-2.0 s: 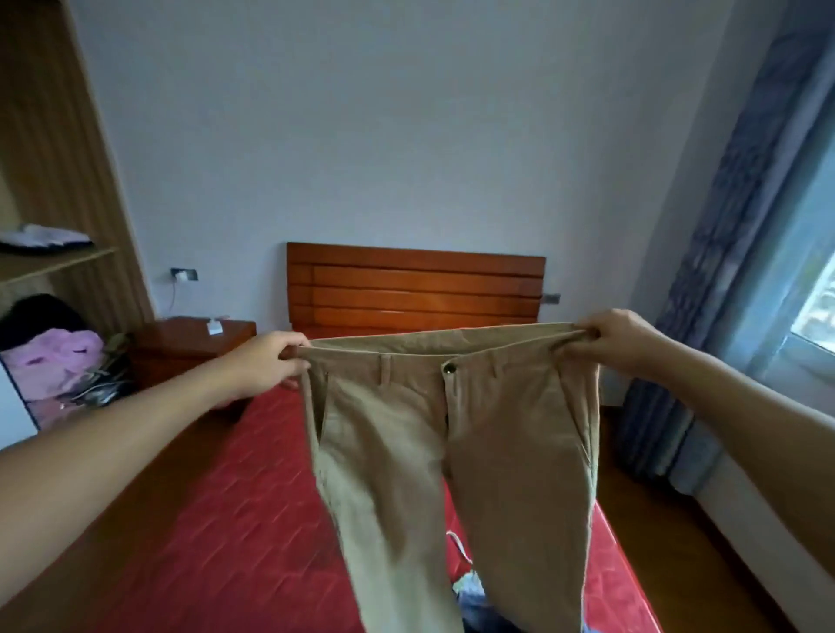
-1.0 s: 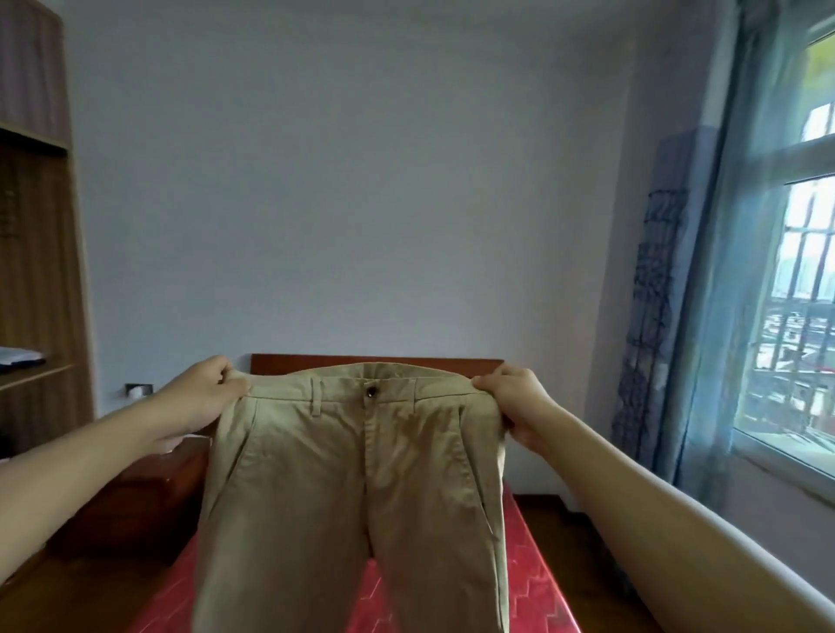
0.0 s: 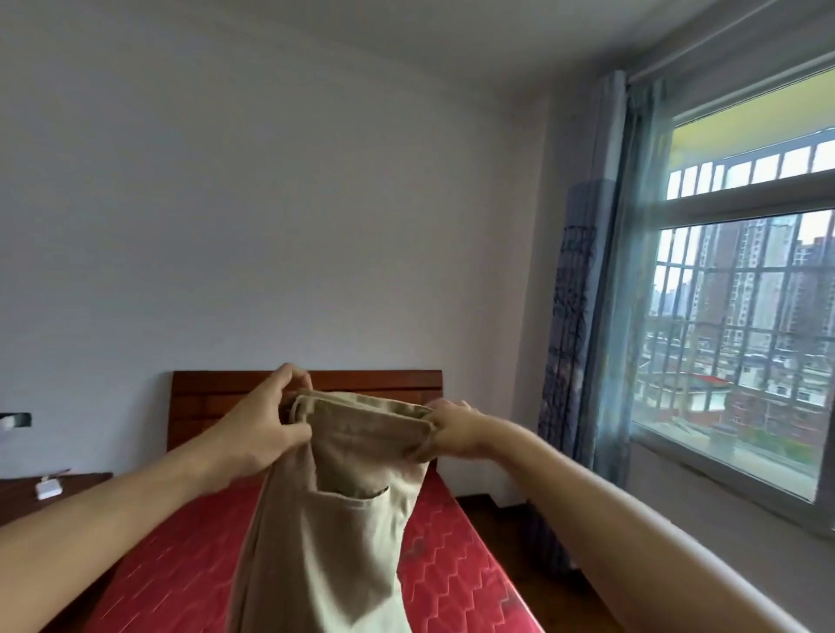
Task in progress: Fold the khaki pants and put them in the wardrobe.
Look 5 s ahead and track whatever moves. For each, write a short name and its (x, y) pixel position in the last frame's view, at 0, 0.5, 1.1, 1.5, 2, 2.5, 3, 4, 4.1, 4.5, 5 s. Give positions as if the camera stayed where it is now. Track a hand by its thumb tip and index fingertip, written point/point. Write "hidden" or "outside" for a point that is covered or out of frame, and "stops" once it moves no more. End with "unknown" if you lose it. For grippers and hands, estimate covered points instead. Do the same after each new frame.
khaki pants: (333, 529) (257, 553) (264, 583) (251, 556) (147, 597) (191, 583) outside outside outside outside outside
left hand: (306, 430)/(313, 399) (217, 373)/(237, 354) (300, 378)/(306, 355) (264, 336)/(267, 321) (159, 337)/(168, 317) (128, 337)/(150, 307) (196, 361)/(195, 307) outside outside outside outside
right hand: (402, 460)/(410, 455) (347, 412)/(348, 387) (306, 367)/(317, 350) (355, 548)/(365, 575) (282, 550)/(264, 530) (325, 509)/(339, 514) (296, 401)/(302, 405) (370, 630)/(352, 608) outside outside outside

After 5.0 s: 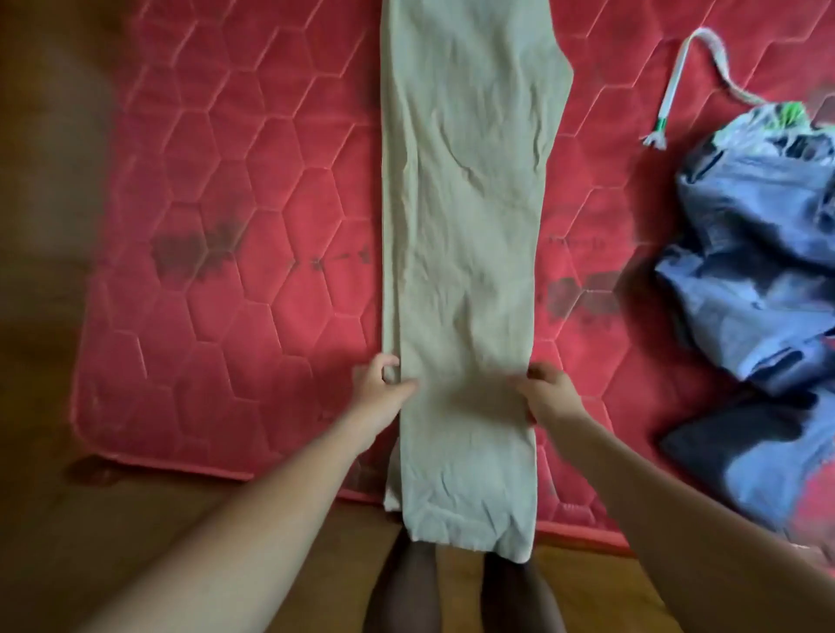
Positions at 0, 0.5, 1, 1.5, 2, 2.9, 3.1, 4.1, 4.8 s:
khaki pants: (470, 235) (459, 258) (450, 287) (449, 287) (453, 187) (460, 290) (460, 273) (457, 286) (457, 277)
left hand: (416, 385)/(404, 367) (407, 414)/(400, 428) (393, 469)/(398, 475) (373, 504)/(393, 461) (367, 265)/(385, 251) (423, 424)/(413, 420) (405, 367)/(417, 352) (418, 445)/(407, 435) (423, 203)/(417, 150)
right hand: (509, 389)/(508, 377) (497, 415)/(500, 419) (481, 491)/(484, 483) (517, 512)/(499, 469) (552, 254)/(538, 266) (501, 443)/(503, 449) (497, 392)/(494, 390) (504, 462)/(504, 454) (463, 210)/(476, 153)

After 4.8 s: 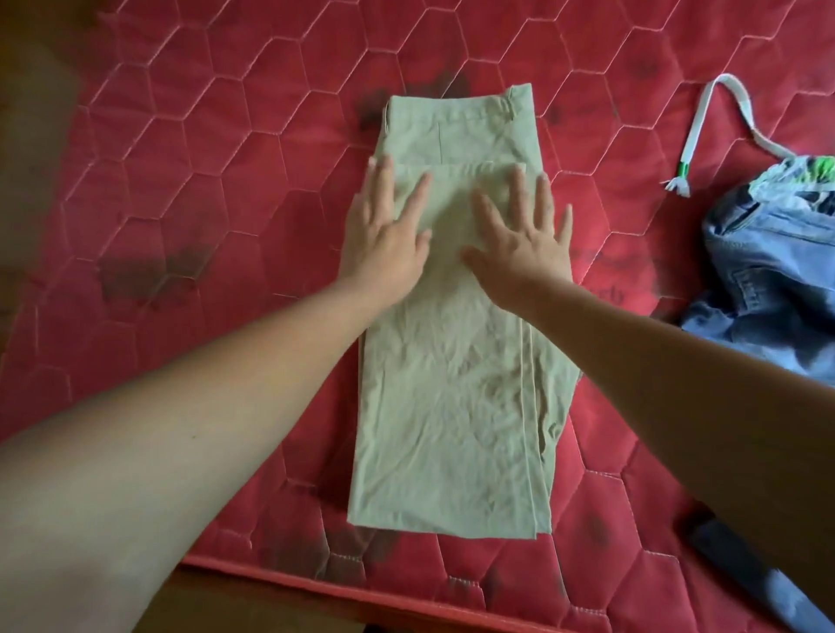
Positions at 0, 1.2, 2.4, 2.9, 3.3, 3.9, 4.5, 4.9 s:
khaki pants: (454, 326) (454, 326) (454, 326) (454, 326) (459, 307) (454, 294) (453, 302) (462, 304)
left hand: (423, 234)/(420, 175) (424, 480)/(430, 426) (460, 347)/(459, 295) (408, 203)/(401, 154) (402, 193)/(397, 172) (394, 133)/(386, 86) (410, 151)/(373, 70) (383, 188)/(391, 150)
right hand: (468, 245)/(486, 183) (469, 484)/(477, 426) (562, 307)/(572, 270) (503, 206)/(521, 155) (503, 204)/(494, 165) (501, 137)/(507, 83) (498, 162)/(557, 66) (552, 189)/(559, 146)

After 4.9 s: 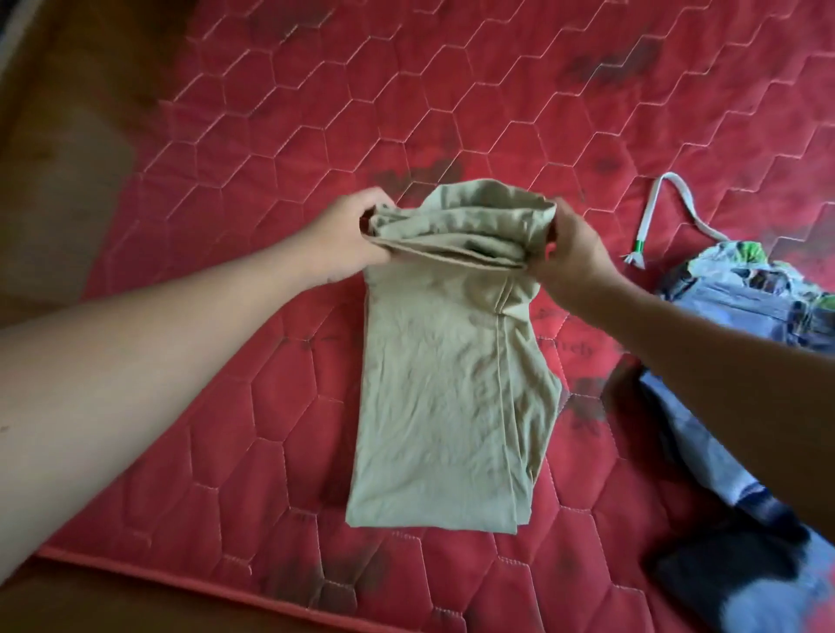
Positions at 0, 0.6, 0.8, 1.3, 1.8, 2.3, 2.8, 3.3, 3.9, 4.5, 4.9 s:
khaki pants: (450, 359) (451, 453) (446, 473) (446, 473) (446, 473) (444, 459) (470, 379) (481, 383) stops
left hand: (390, 260)/(397, 231) (396, 538)/(392, 506) (404, 440)/(380, 419) (377, 464)/(361, 401) (417, 446)/(411, 395) (406, 402)/(404, 347) (383, 321)/(397, 296) (369, 494)/(396, 470) (453, 365)/(453, 320) (430, 421)/(424, 370) (440, 345)/(417, 332)
right hand: (526, 265)/(532, 233) (517, 516)/(489, 490) (492, 452)/(512, 422) (482, 478)/(481, 434) (452, 456)/(464, 406) (468, 406)/(476, 356) (556, 341)/(560, 318) (545, 538)/(531, 491) (472, 364)/(499, 320) (494, 437)/(517, 385) (526, 373)/(531, 363)

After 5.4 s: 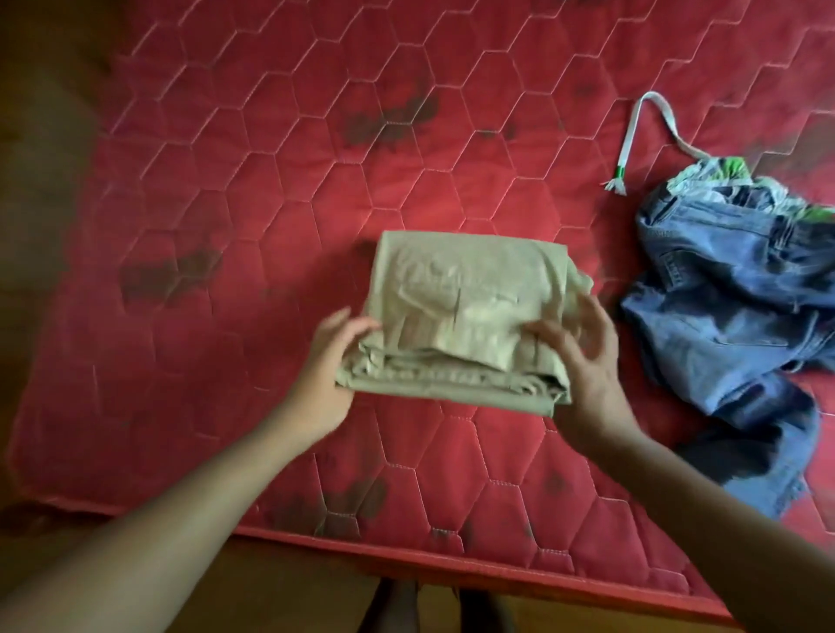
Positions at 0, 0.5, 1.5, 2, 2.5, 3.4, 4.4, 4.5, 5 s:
khaki pants: (463, 317) (463, 338) hidden hidden hidden hidden hidden hidden hidden
left hand: (357, 369)/(381, 324) (411, 319)/(398, 321) unknown
right hand: (526, 378)/(526, 330) (522, 339)/(531, 335) unknown

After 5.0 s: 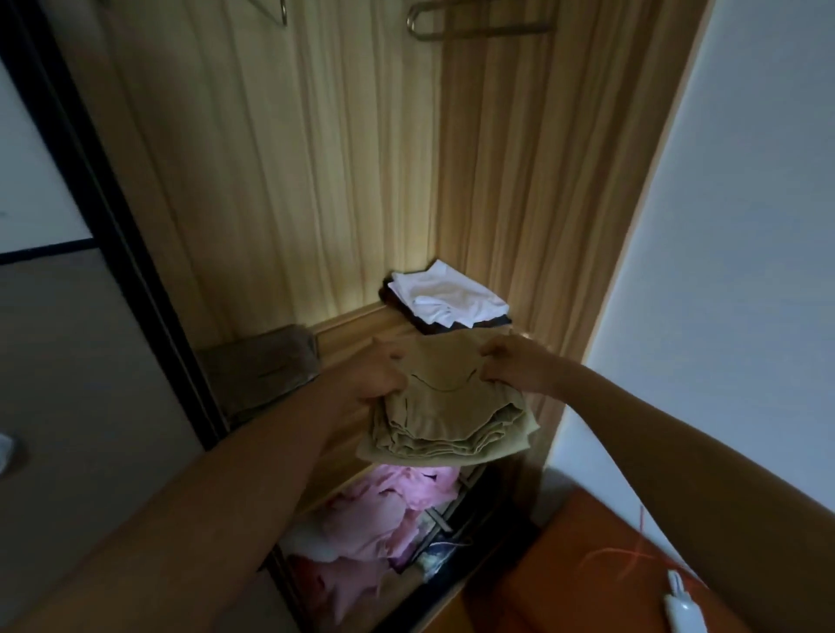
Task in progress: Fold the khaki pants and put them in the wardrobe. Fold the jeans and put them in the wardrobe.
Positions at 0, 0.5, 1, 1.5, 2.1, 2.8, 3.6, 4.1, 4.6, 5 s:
khaki pants: (446, 398) (331, 351) (267, 360) (268, 363) (268, 363) (268, 363) hidden hidden hidden hidden
left hand: (407, 379)/(406, 352) (294, 354)/(298, 345) (243, 369)/(231, 364) (257, 373)/(229, 361) (275, 407)/(252, 399) outside unknown
right hand: (478, 374)/(478, 369) (352, 328)/(349, 325) (284, 344)/(281, 333) (268, 370)/(259, 355) (309, 376)/(300, 368) outside unknown

